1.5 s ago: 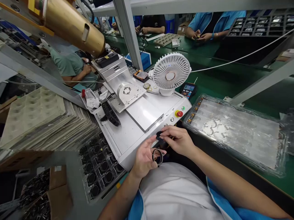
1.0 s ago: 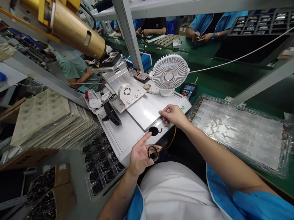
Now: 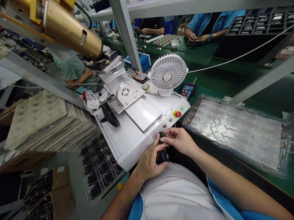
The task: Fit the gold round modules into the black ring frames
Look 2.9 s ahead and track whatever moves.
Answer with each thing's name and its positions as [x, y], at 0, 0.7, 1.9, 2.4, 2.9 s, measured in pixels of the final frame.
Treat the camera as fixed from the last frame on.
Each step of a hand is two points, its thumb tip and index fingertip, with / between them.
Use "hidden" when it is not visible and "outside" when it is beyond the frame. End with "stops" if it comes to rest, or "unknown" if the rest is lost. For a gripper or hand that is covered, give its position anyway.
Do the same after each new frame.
black ring frame: [163, 157] [156, 152] [151, 154] [154, 153] [150, 146]
gold and black round module: [162, 136] [157, 152] [151, 154] [154, 153] [150, 146]
left hand: [167, 163]/[165, 146] [159, 162]/[152, 145] [157, 163]/[146, 147] [159, 161]/[150, 146] [154, 154]/[145, 137]
right hand: [159, 139]/[160, 137] [155, 155]/[163, 148] [151, 154]/[158, 146] [150, 152]/[160, 151] [158, 111]/[165, 115]

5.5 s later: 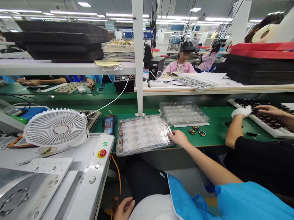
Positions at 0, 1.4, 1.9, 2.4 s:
left hand: [135, 202]/[134, 200] [154, 141]/[153, 135] stops
right hand: [168, 134]/[171, 138] [170, 127]/[169, 131] [166, 130]/[166, 130] [167, 117]/[167, 122]

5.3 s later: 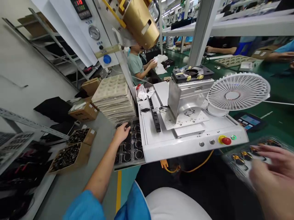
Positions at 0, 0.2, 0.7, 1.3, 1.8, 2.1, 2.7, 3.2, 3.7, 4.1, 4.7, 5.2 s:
black ring frame: [192, 72] [192, 72] [191, 72] [238, 135] [223, 155] [221, 154] [198, 171] [189, 173] [189, 173] [204, 178] [187, 171] [194, 181]
gold and black round module: hidden hidden hidden hidden hidden hidden outside [281, 149] [252, 158] [229, 164] [205, 151] [207, 151]
black ring frame: hidden hidden [128, 118] [187, 75] [189, 74] [178, 62] stops
left hand: [131, 127]/[129, 125] [132, 125]/[130, 125] [130, 118]/[130, 120] [202, 83]/[194, 76] [200, 93]/[195, 72] [179, 138]/[181, 130] [208, 180]/[207, 164] [197, 182]/[196, 166] [196, 182]/[195, 168] [211, 191]/[212, 164] [194, 181]/[193, 152] [200, 194]/[203, 160]

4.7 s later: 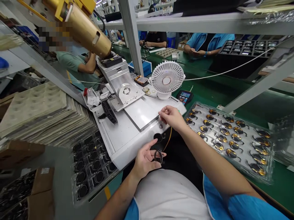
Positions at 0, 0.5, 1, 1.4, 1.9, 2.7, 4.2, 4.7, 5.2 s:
black ring frame: [158, 157] [165, 160] [167, 162] [158, 156] [159, 154] [161, 156] [143, 144] [152, 144] [154, 143]
gold and black round module: [158, 137] [161, 135] [166, 138] [167, 142] [162, 152] [169, 154] [145, 145] [151, 144] [155, 143]
left hand: [160, 166]/[156, 139] [170, 169]/[164, 142] [171, 174]/[168, 149] [165, 165]/[160, 144] [161, 165]/[154, 147] [162, 168]/[155, 148] [145, 148]/[141, 138] [157, 150]/[147, 133] [157, 149]/[149, 133]
right hand: [158, 114]/[162, 115] [161, 139]/[159, 135] [163, 140]/[165, 140] [164, 143]/[169, 146] [158, 157]/[165, 150] [160, 157]/[165, 149] [156, 113]/[163, 116] [152, 144]/[161, 146] [153, 143]/[161, 146]

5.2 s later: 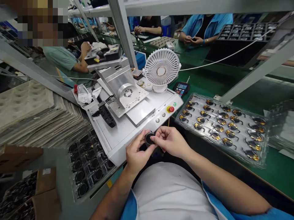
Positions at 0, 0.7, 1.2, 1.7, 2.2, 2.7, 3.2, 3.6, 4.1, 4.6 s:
black ring frame: [150, 138] outside hidden hidden hidden hidden hidden hidden hidden hidden
gold and black round module: [150, 138] outside hidden hidden hidden hidden hidden hidden hidden hidden
black ring frame: [102, 52] [102, 52] [102, 52] [102, 52] [102, 52] [107, 45] [185, 93] [182, 113] [175, 117] [165, 143]
black ring frame: hidden hidden hidden hidden [78, 134] [82, 79] [113, 55] [111, 57] [100, 49] [100, 49]
left hand: [154, 143]/[145, 128] [172, 148]/[173, 137] [138, 151]/[139, 144] [91, 147]/[91, 146] [78, 137]/[77, 137] [80, 88]/[83, 87] [116, 53]/[111, 63] [129, 82]/[115, 60] [137, 143]/[137, 134] [166, 147]/[164, 137]
right hand: [149, 138]/[157, 140] outside/[293, 161] unknown

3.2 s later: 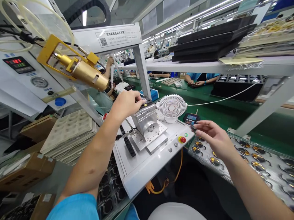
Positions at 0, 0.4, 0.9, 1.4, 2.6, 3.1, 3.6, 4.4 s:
black ring frame: [194, 127] [196, 144] [189, 147] [181, 175] [181, 185] [173, 185] [166, 185] [180, 190]
gold and black round module: hidden hidden hidden hidden [185, 165] [174, 173] [166, 164] [176, 162]
left hand: [144, 101]/[140, 106] [152, 119]/[143, 104] [155, 169]/[155, 160] [182, 180]/[179, 168] [183, 199]/[181, 167] [173, 194]/[174, 168] [167, 195]/[164, 165] [187, 210]/[175, 168]
right hand: [195, 130]/[196, 124] [192, 146]/[190, 134] [186, 151]/[185, 134] [180, 193]/[177, 166] [185, 166]/[180, 161] [179, 170]/[179, 174] [167, 135]/[170, 133] [174, 162]/[176, 163]

